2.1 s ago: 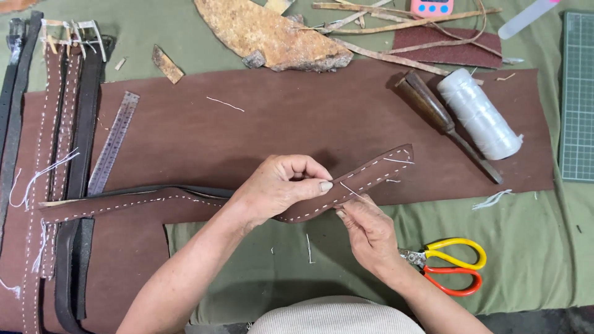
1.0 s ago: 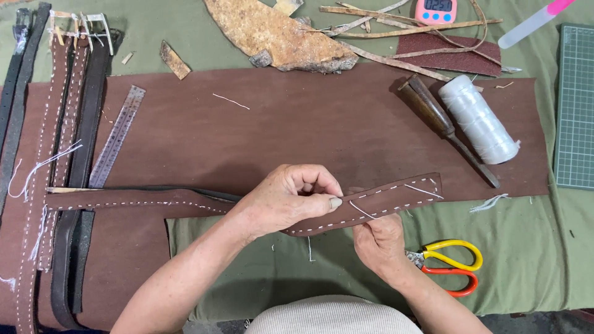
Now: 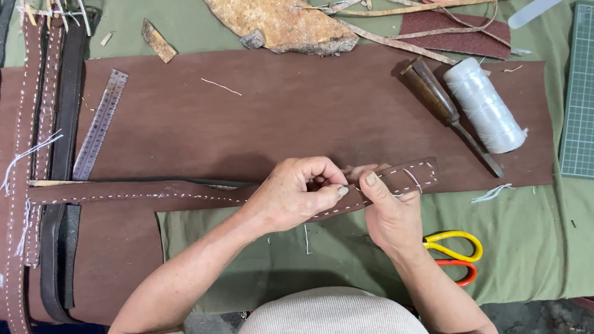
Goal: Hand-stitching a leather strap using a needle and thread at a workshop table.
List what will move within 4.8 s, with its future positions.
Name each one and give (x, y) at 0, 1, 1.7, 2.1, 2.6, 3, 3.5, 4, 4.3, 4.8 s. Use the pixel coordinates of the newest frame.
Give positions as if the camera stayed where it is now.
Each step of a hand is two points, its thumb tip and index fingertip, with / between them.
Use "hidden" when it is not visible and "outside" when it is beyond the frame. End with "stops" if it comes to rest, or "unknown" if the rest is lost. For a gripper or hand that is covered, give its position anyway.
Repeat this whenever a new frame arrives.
brown leather strap with white stitching: (237, 196) (241, 202) (244, 209) (253, 203) (253, 198) (246, 202) (243, 213) (246, 195) (249, 196) (245, 200)
white stitching thread: (362, 191) (395, 201) (404, 200) (401, 199) (397, 202) (394, 207) (394, 203) (388, 201) (391, 205) (393, 205)
left hand: (338, 193)/(343, 192) (346, 192)/(345, 203) (356, 192)/(353, 200) (358, 193)/(358, 200) (356, 196)/(359, 197) (354, 198)/(354, 196) (355, 201)/(348, 203) (354, 199)/(347, 198) (357, 201)/(351, 200) (358, 201)/(354, 198)
right hand: (361, 174)/(361, 172) (364, 175)/(368, 187) (376, 172)/(370, 185) (374, 170)/(365, 187) (369, 171)/(360, 192) (369, 173)/(359, 193) (359, 171)/(355, 192) (354, 170)/(353, 194) (359, 173)/(355, 197) (361, 169)/(355, 191)

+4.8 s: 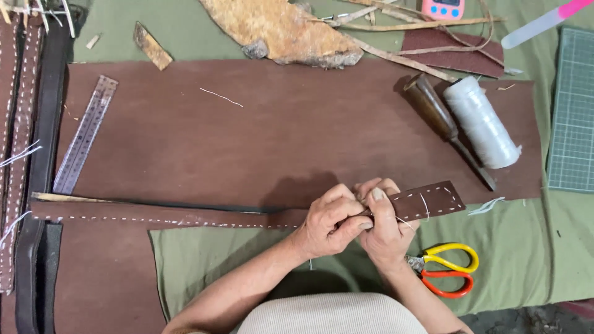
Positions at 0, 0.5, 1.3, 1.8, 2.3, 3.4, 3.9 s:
brown leather strap with white stitching: (252, 219) (250, 233) (259, 232) (253, 229) (255, 229) (256, 230) (266, 234)
white stitching thread: (406, 224) (416, 213) (420, 200) (394, 210) (409, 206) hidden (442, 99)
left hand: (370, 219)/(365, 216) (379, 196)/(372, 203) (392, 198)/(385, 207) (388, 198)/(384, 206) (383, 205)/(378, 212) (371, 220)/(372, 222) (369, 196)/(366, 203)
right hand: (372, 187)/(366, 209) (393, 260)/(390, 259) (428, 204)/(427, 203) (399, 219)/(391, 214) (421, 216)/(419, 208) unknown

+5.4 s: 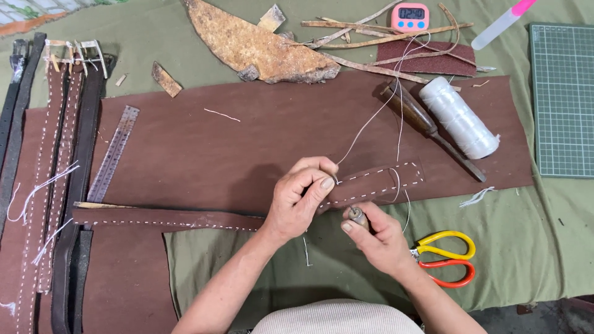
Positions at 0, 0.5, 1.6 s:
brown leather strap with white stitching: (252, 224) (245, 225) (240, 226)
white stitching thread: (394, 93) (386, 95) (361, 146)
left hand: (328, 180)/(330, 191) (321, 187)/(321, 203) (274, 155)/(276, 174)
right hand: (347, 224)/(350, 224) (346, 221)/(348, 213) (353, 236)/(369, 234)

